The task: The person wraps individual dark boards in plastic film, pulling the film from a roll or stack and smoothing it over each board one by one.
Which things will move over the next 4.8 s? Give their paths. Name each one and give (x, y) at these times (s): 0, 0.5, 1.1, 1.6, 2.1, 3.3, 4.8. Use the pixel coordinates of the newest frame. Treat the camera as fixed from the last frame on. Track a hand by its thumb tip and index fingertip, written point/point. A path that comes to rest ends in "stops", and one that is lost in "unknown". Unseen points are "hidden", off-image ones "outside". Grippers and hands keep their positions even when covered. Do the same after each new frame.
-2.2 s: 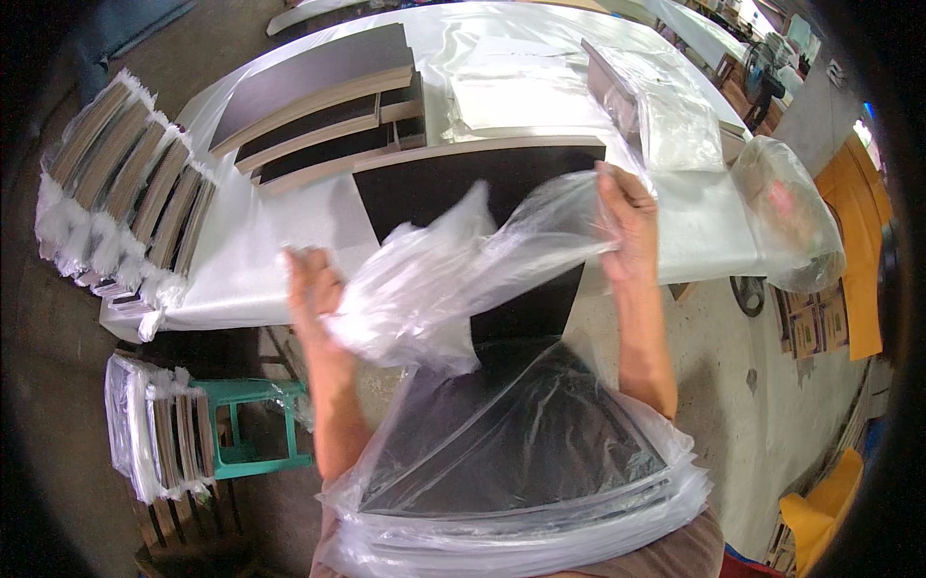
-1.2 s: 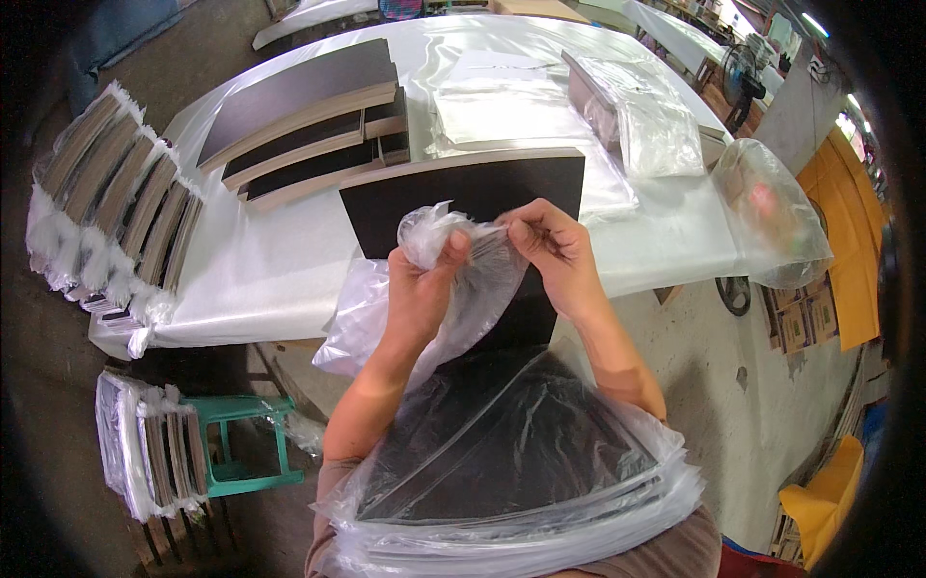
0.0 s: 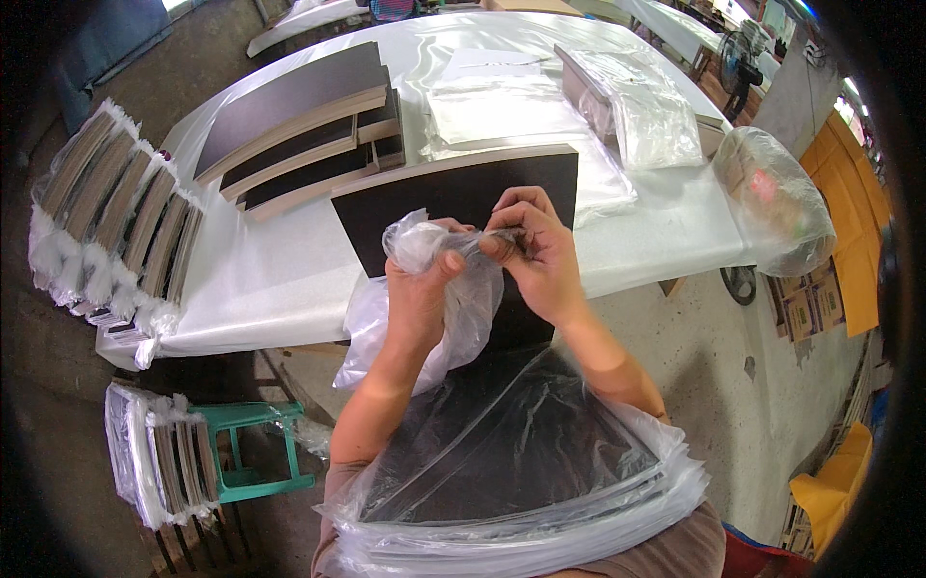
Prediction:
bunch of clear plastic bags: (405, 303) (402, 305) (412, 327) (372, 390) (315, 354) (343, 366) (376, 321)
black and white board: (463, 231) (463, 231) (463, 231) (463, 231) (463, 231) (472, 341) (499, 446)
clear plastic bag: (475, 282) (470, 284) (455, 299) (408, 362) (432, 309) (474, 336) (499, 446)
left hand: (458, 244)/(457, 233) (447, 236)/(442, 243) (352, 239)/(384, 244) (324, 331)/(330, 282) (358, 332)/(335, 256) (355, 334)/(367, 308) (329, 298)/(358, 212)
right hand: (482, 246)/(489, 230) (488, 237)/(488, 234) (555, 343)/(510, 318) (585, 418)/(524, 355) (604, 360)/(555, 261) (629, 301)/(609, 250) (417, 325)/(413, 288)

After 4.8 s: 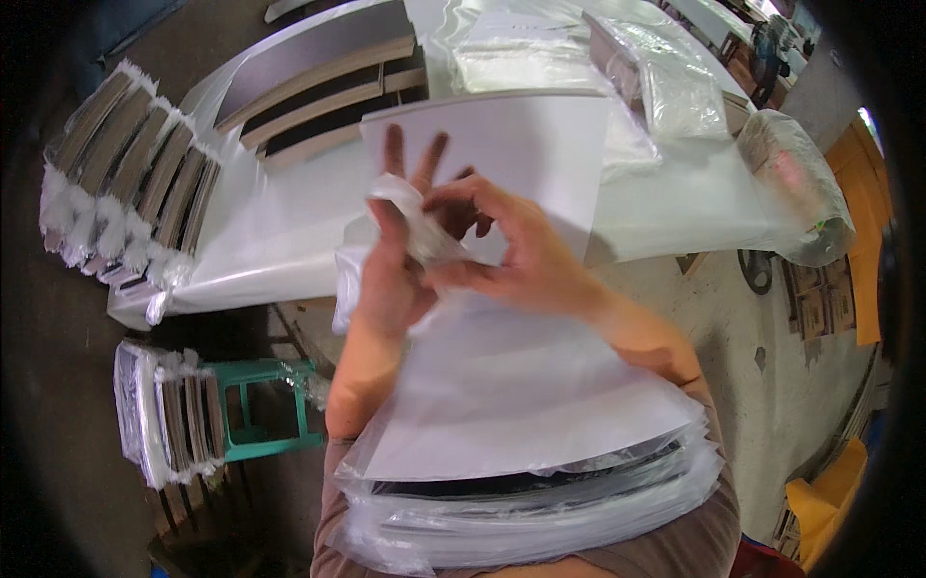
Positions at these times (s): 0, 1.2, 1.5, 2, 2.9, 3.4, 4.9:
bunch of clear plastic bags: (405, 246) (458, 255) (384, 286) (451, 235) (460, 235) (470, 241) (435, 318)
clear plastic bag: hidden (499, 207) (508, 242) (517, 218) (513, 234) (505, 240) (559, 235)
left hand: (361, 211)/(392, 140) (398, 193)/(427, 215) (312, 206)/(290, 219) (500, 175)/(499, 172) (513, 177)/(499, 164) (496, 181)/(459, 198) (420, 281)/(421, 233)
right hand: (448, 253)/(445, 214) (513, 174)/(514, 165) (562, 165)/(569, 137) (536, 166)/(543, 147) (526, 177)/(529, 170) (536, 164)/(541, 163) (681, 216)/(643, 116)

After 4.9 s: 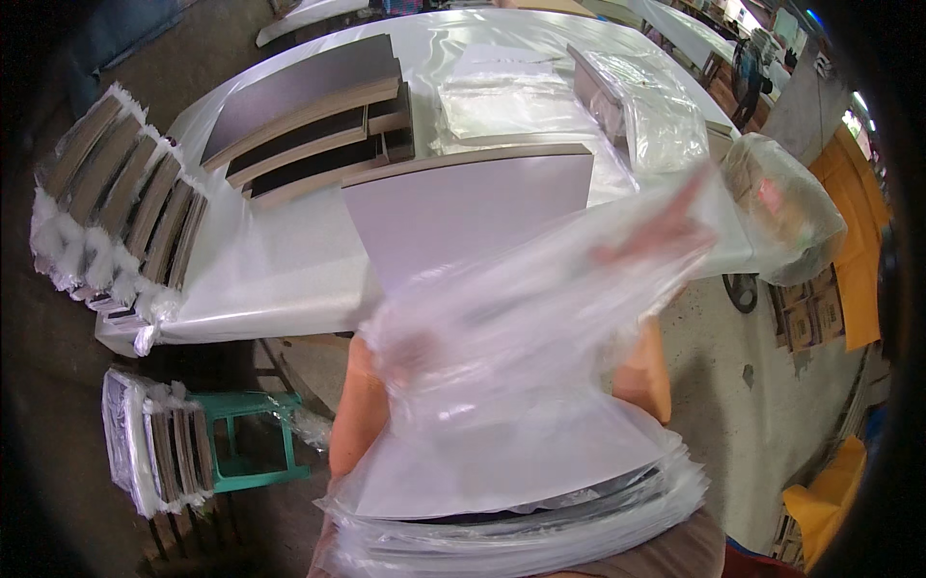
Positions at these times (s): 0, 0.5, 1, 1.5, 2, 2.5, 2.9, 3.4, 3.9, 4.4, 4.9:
bunch of clear plastic bags: (420, 368) (377, 304) (329, 360) (388, 379) (274, 319) (452, 290) (464, 282) (459, 281) (411, 297) (445, 292) (428, 280)
black and white board: (472, 238) (478, 239) (508, 380) (507, 444) stops
clear plastic bag: (543, 289) (464, 203) (512, 378) (508, 443) stops
clear plastic bag: hidden hidden hidden hidden hidden hidden hidden hidden (516, 273) (504, 296) (508, 280)
left hand: (405, 333)/(407, 284) (343, 217)/(338, 172) (361, 378)/(370, 371) (413, 350)/(417, 349) (237, 253)/(254, 221) (447, 258)/(458, 246) (456, 254)/(465, 238) (447, 249)/(463, 232) (266, 255)/(291, 254) (516, 264)/(496, 210) (456, 242)/(464, 241)
right hand: (664, 279)/(631, 174) (589, 199)/(604, 135) (663, 367)/(657, 327) (564, 343)/(560, 326) (591, 286)/(584, 246) (511, 227)/(509, 243) (493, 230)/(496, 220) (507, 228)/(514, 196) (561, 207)/(558, 218) (507, 227)/(509, 238) (517, 210)/(525, 210)

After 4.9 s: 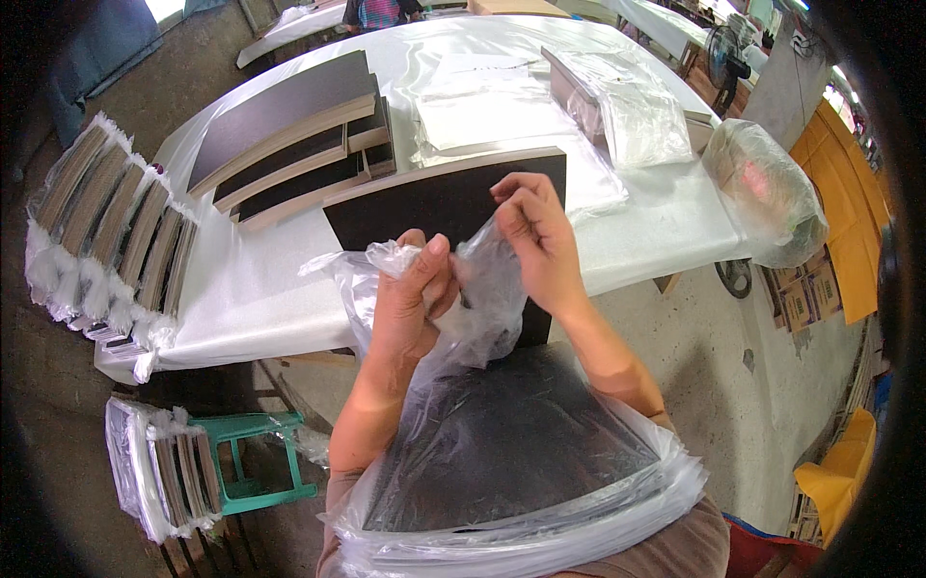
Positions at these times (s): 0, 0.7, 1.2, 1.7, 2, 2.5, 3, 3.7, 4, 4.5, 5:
bunch of clear plastic bags: (405, 296) (434, 310) (372, 338) (438, 398) (325, 361) (386, 329) (319, 358) (390, 358) (389, 364) (388, 366) (345, 323)
black and white board: (456, 238) (456, 238) (456, 238) (456, 238) (456, 238) (454, 251) (474, 354) (492, 378) (497, 400) (502, 449) (499, 448)
clear plastic bag: (485, 289) (480, 281) (457, 340) (575, 322) (397, 319) (448, 233) (476, 350) (493, 378) (498, 400) (502, 448) (499, 448)
left hand: (428, 257)/(437, 255) (455, 248)/(438, 260) (294, 257)/(330, 246) (361, 293)/(391, 251) (347, 310)/(328, 265) (329, 250)/(312, 192) (348, 394)/(335, 362) (398, 358)/(404, 355) (403, 364)/(403, 368) (397, 359)/(399, 361) (279, 285)/(325, 212)
right hand: (488, 219)/(496, 218) (492, 220)/(496, 215) (597, 414)/(545, 398) (578, 375)/(539, 319) (540, 316)/(516, 315) (559, 219)/(558, 182) (613, 291)/(628, 256) (569, 339)/(561, 334) (552, 346)/(553, 341) (543, 345)/(549, 342) (393, 329)/(397, 290)

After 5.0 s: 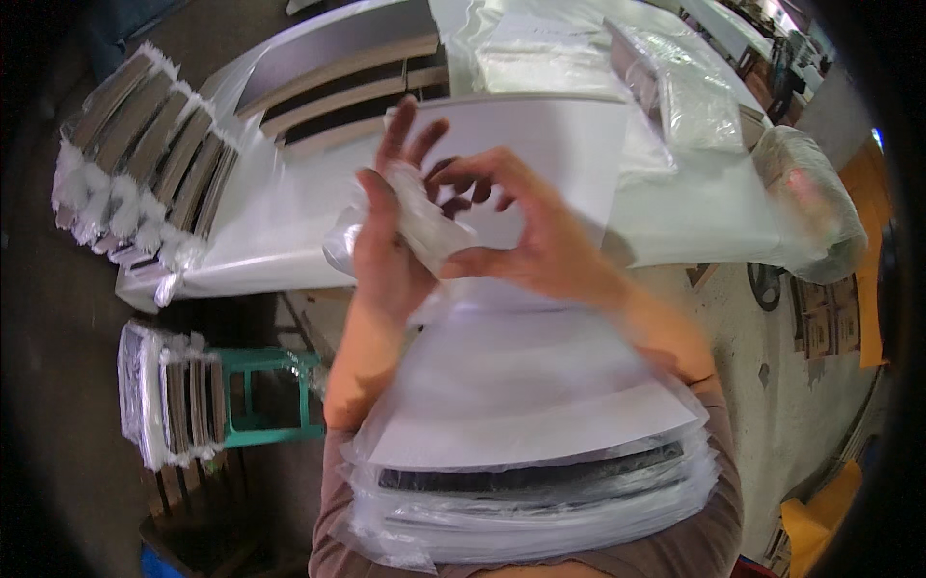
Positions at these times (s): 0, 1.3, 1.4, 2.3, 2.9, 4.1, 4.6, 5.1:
bunch of clear plastic bags: (405, 224) (433, 258) (422, 261) (487, 227) (498, 218) (514, 231) (457, 284) (448, 287)
clear plastic bag: hidden (552, 190) (582, 192) (565, 178) (557, 180) (586, 166) (586, 200) (581, 203)
left hand: (347, 169)/(400, 116) (332, 190)/(343, 207) (278, 200)/(297, 211) (499, 163)/(511, 166) (517, 152)/(507, 161) (541, 208)/(538, 207) (394, 204)/(426, 191) (357, 237)/(403, 216)
right hand: (453, 238)/(465, 199) (611, 147)/(600, 145) (643, 148)/(638, 139) (563, 154)/(580, 157) (545, 160)/(554, 161) (599, 140)/(569, 150) (611, 322)/(590, 272) (599, 296)/(577, 231)

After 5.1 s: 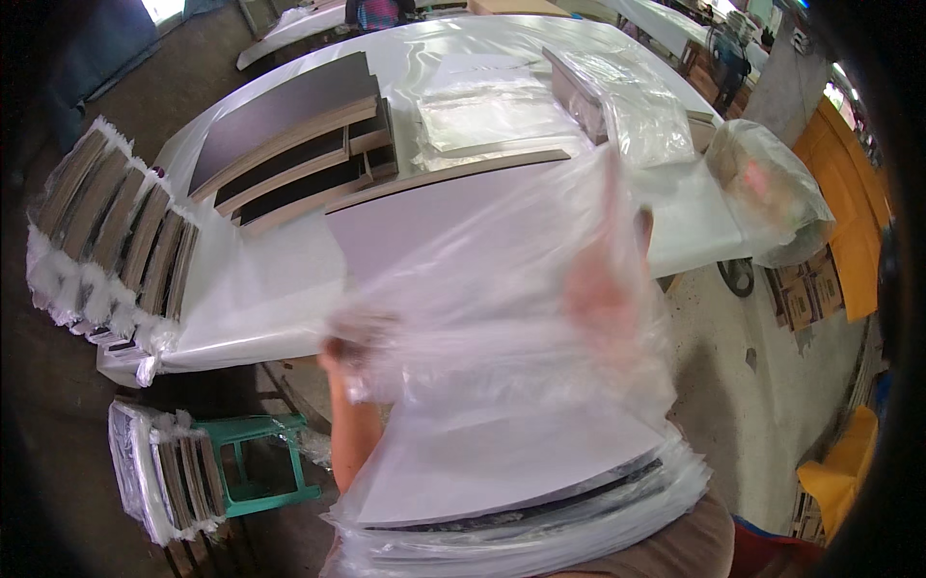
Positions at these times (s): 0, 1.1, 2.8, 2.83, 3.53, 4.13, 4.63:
bunch of clear plastic bags: (405, 368) (376, 358) (435, 309) (438, 308) (435, 316) (390, 360) (460, 418)
black and white board: (456, 246) (499, 395) (500, 456) stops
clear plastic bag: (514, 289) (500, 387) (500, 456) stops
clear plastic bag: hidden hidden (475, 310) (478, 309) (474, 299) (452, 331) (494, 325)
left hand: (311, 335)/(351, 304) (403, 375)/(406, 361) (479, 269)/(463, 225) (480, 270)/(467, 232) (450, 265)/(455, 279) (302, 289)/(335, 267) (335, 285)/(382, 262)
right hand: (554, 355)/(523, 296) (612, 345)/(590, 308) (475, 252)/(485, 248) (479, 250)/(487, 248) (495, 232)/(504, 235) (608, 416)/(512, 397) (607, 398)/(530, 312)

